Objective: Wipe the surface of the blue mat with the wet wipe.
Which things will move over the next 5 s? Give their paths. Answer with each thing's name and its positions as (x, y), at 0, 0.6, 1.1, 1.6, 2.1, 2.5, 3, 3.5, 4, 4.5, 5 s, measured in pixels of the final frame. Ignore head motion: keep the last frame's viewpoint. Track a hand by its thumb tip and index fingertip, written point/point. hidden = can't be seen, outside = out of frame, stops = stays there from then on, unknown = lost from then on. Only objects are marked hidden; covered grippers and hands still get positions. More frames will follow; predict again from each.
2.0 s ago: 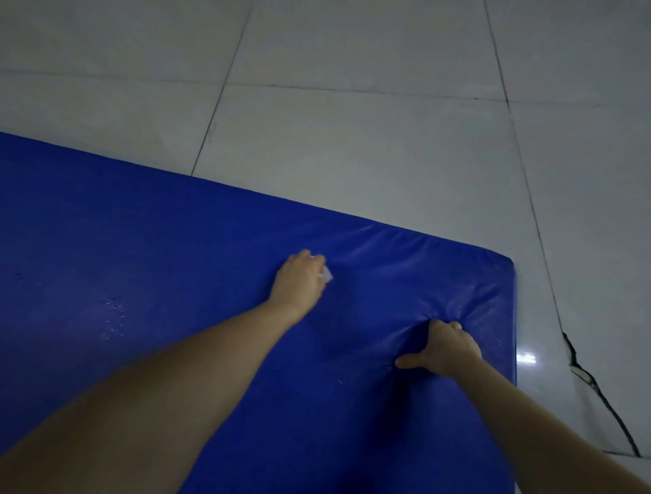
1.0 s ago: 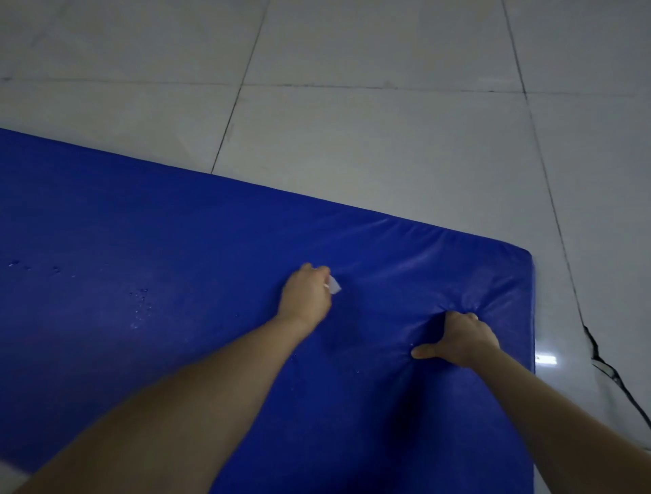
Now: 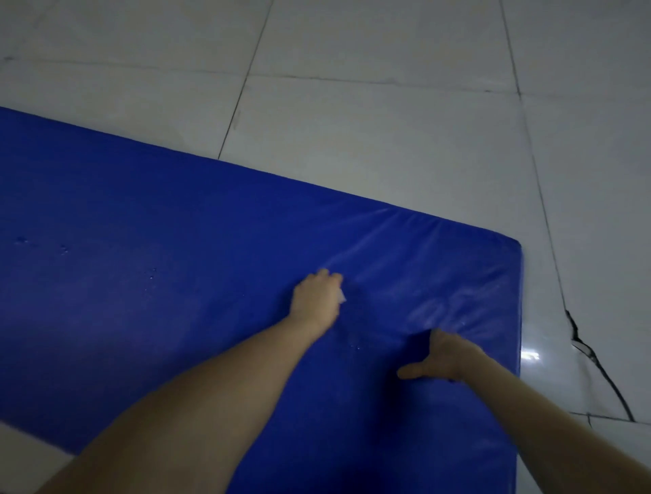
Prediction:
white wet wipe: (341, 296) (359, 317) (327, 323) (286, 301) (354, 363) (239, 311) (380, 399) (220, 326) (377, 433) (218, 358) (364, 471)
left hand: (331, 293)/(335, 289) (346, 316)/(349, 314) (321, 318)/(321, 318) (275, 301)/(277, 305) (345, 365)/(350, 367) (230, 312)/(225, 311) (369, 402)/(374, 395) (214, 336)/(212, 338) (356, 438)/(364, 430) (206, 366)/(208, 367) (345, 478)/(351, 460)
right hand: (396, 373)/(433, 341) (394, 382)/(431, 337) (393, 383)/(430, 341) (393, 382)/(430, 341) (391, 381)/(428, 342) (393, 380)/(428, 344) (391, 381)/(426, 344) (393, 395)/(431, 387) (387, 437)/(413, 378) (387, 439)/(412, 383) (381, 490)/(403, 429)

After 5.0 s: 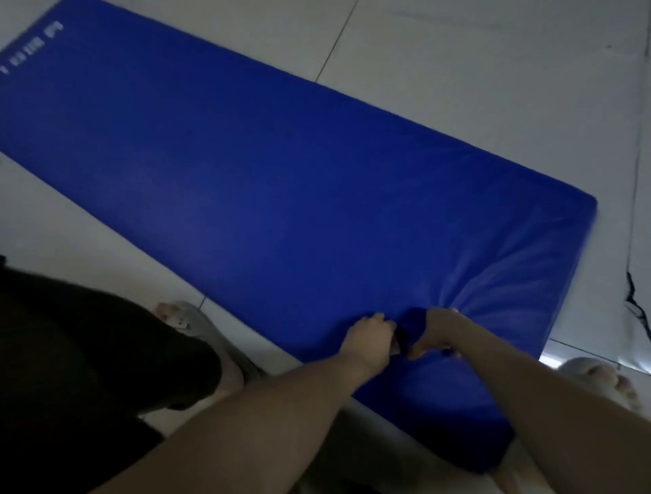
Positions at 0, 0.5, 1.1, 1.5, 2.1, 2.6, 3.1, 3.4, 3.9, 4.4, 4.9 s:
blue padded gym mat: (280, 194) (280, 194) (280, 194) (280, 194) (280, 194) (280, 194) (280, 194) (280, 194) (280, 194) (286, 138) (325, 127)
white wet wipe: (395, 345) (291, 250) (372, 354) (270, 266) (338, 366) (277, 294) (300, 328) (269, 298) (256, 295) (267, 223) (440, 202)
left hand: (378, 345)/(386, 336) (282, 248)/(283, 253) (361, 344)/(369, 342) (261, 267)/(261, 266) (330, 354)/(342, 343) (272, 296)/(264, 291) (289, 331)/(297, 317) (269, 303)/(259, 299) (266, 300)/(250, 315) (280, 214)/(278, 213) (452, 213)/(462, 225)
right hand: (408, 357)/(435, 326) (404, 367)/(431, 331) (400, 360)/(429, 324) (401, 360)/(428, 326) (398, 360)/(426, 321) (399, 358)/(427, 321) (401, 359)/(426, 322) (400, 359)/(433, 319) (353, 343)/(377, 316) (392, 307)/(390, 253) outside/(631, 217)

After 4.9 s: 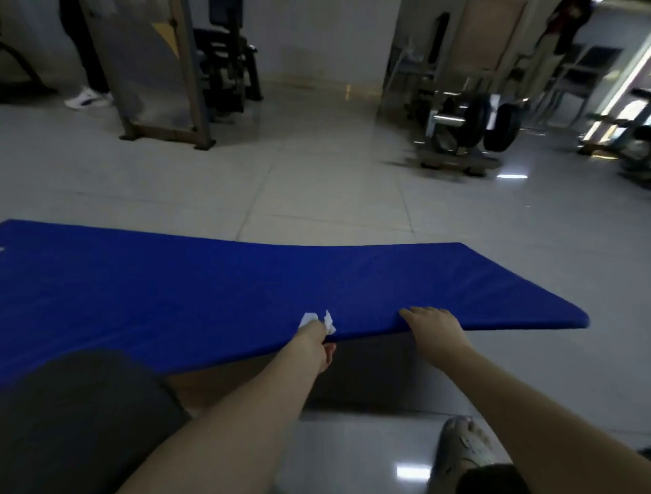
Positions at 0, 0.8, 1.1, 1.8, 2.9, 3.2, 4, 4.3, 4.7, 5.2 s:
blue padded gym mat: (234, 290) (291, 321) (300, 330) stops
white wet wipe: (317, 323) (420, 402) (423, 427) (444, 433) (450, 418) (379, 392) (411, 383) (347, 374) (444, 386) (351, 364)
left hand: (326, 328)/(332, 333) (428, 410)/(428, 420) (430, 432)/(427, 445) (321, 401)/(304, 377) (322, 407)/(305, 371) (323, 407)/(306, 373) (323, 407)/(305, 371) (323, 405)/(305, 370) (324, 406)/(305, 370) (318, 372)/(314, 321)
right hand: (419, 329)/(403, 312) (460, 428)/(451, 398) (454, 433)/(460, 439) (449, 421)/(461, 429) (457, 415)/(461, 424) (387, 392)/(388, 397) (418, 391)/(419, 391) (357, 379)/(356, 377) (455, 396)/(454, 392) (361, 372)/(359, 366)

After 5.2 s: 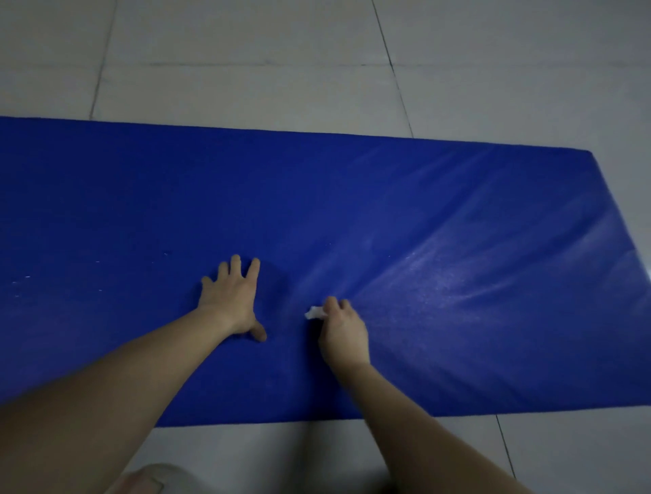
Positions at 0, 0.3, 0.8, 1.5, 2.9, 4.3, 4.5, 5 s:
white wet wipe: (316, 313) (386, 298) (356, 280) (448, 270) (388, 288) (319, 254) (383, 251) (385, 240)
left hand: (268, 340)/(252, 259) (269, 344)/(255, 257) (269, 345)/(255, 257) (269, 345)/(255, 257) (326, 405)/(320, 405) (277, 308)/(262, 228) stops
right hand: (331, 323)/(328, 313) (403, 303)/(401, 299) (370, 292)/(367, 284) (456, 276)/(459, 280) (389, 318)/(391, 296) (319, 273)/(324, 266) (383, 264)/(383, 259) (384, 259)/(389, 242)

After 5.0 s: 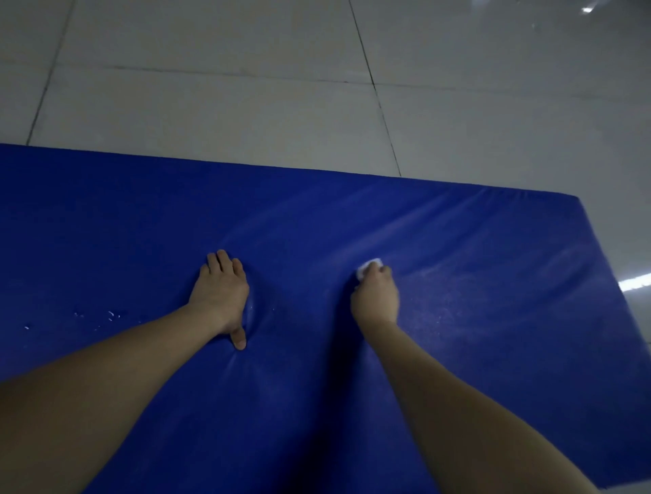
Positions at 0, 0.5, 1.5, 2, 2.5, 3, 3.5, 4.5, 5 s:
white wet wipe: (368, 268) (283, 281) (314, 251) (368, 238) (350, 233) (352, 219) (384, 219) (418, 222) (367, 205)
left hand: (248, 349)/(230, 256) (249, 348)/(227, 255) (248, 347)/(234, 253) (248, 346)/(232, 254) (248, 346)/(234, 253) (247, 345)/(233, 253) (247, 346)/(234, 252) (253, 290)/(233, 232) (244, 286)/(221, 207)
right hand: (367, 289)/(372, 270) (286, 326)/(294, 291) (299, 287)/(325, 257) (331, 260)/(371, 246) (334, 267)/(356, 240) (316, 239)/(354, 226) (370, 248)/(389, 226) (396, 242)/(421, 225) (330, 212)/(364, 209)

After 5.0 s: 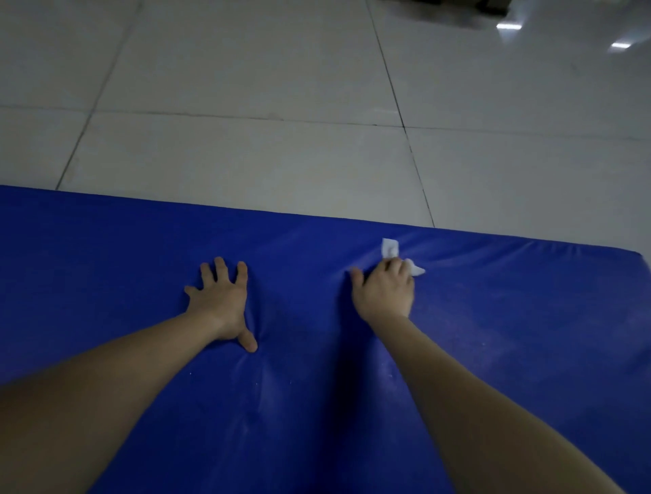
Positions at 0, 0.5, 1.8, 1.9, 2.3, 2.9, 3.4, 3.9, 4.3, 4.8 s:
white wet wipe: (397, 257) (389, 250) (414, 237) (378, 230) (370, 223) (316, 234) (317, 243) (330, 240) (285, 231) (229, 220)
left hand: (259, 350)/(241, 258) (261, 350)/(242, 257) (263, 351)/(241, 253) (262, 351)/(240, 254) (261, 350)/(241, 254) (258, 348)/(240, 254) (258, 351)/(240, 257) (327, 242)/(321, 244) (331, 224)/(334, 228) (218, 218)/(220, 224)
right hand: (357, 268)/(394, 263) (380, 281)/(388, 257) (383, 251)/(406, 245) (350, 248)/(374, 232) (359, 245)/(368, 227) (299, 259)/(301, 259) (350, 313)/(381, 287) (352, 314)/(382, 296) (350, 311)/(380, 294) (351, 310)/(381, 289)

